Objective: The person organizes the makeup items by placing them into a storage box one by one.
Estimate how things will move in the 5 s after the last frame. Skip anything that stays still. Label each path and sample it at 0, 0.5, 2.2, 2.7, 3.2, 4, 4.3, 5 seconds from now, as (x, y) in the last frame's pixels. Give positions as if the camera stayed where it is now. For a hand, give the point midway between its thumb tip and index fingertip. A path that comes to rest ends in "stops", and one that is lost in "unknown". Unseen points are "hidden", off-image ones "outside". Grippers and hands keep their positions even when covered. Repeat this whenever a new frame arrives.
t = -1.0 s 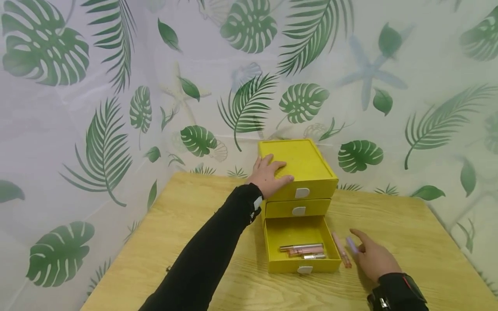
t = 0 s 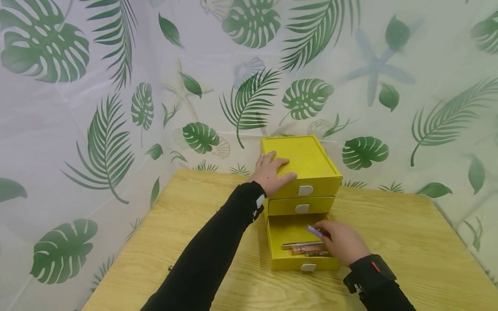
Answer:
purple makeup tube: (317, 232) (306, 233) (307, 238) stops
pink makeup tube: (350, 246) (350, 246) hidden hidden hidden (355, 241) (349, 228) (314, 229)
right hand: (318, 226) (308, 228) (345, 216) (379, 229) (370, 234) (355, 234) (346, 224) (317, 225)

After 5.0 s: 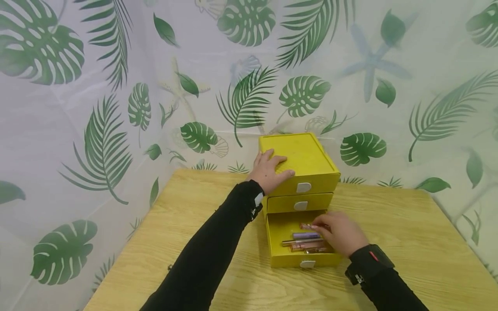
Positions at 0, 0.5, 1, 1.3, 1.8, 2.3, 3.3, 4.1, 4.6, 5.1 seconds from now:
pink makeup tube: (311, 226) (301, 235) (301, 241) (307, 238) stops
green makeup tube: hidden hidden hidden hidden hidden hidden (344, 237) (350, 228) (325, 224) (307, 240)
right hand: (316, 222) (307, 229) (307, 233) (308, 229) (316, 221) (342, 221) (340, 230) (347, 220) (325, 220) (311, 234)

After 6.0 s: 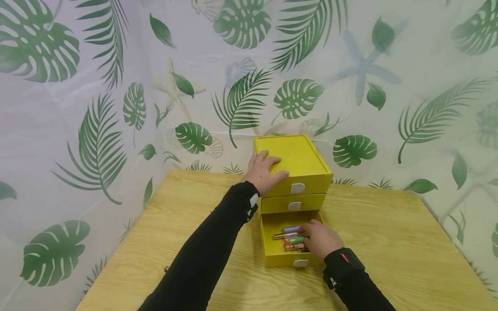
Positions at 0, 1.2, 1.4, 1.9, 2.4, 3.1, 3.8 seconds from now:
yellow drawer with white tab: (296, 241) (296, 241) (296, 241) (297, 241) (295, 241) (291, 230) hidden
right hand: (305, 230) (307, 224) (310, 230) (301, 256) (297, 258) (291, 241) unknown

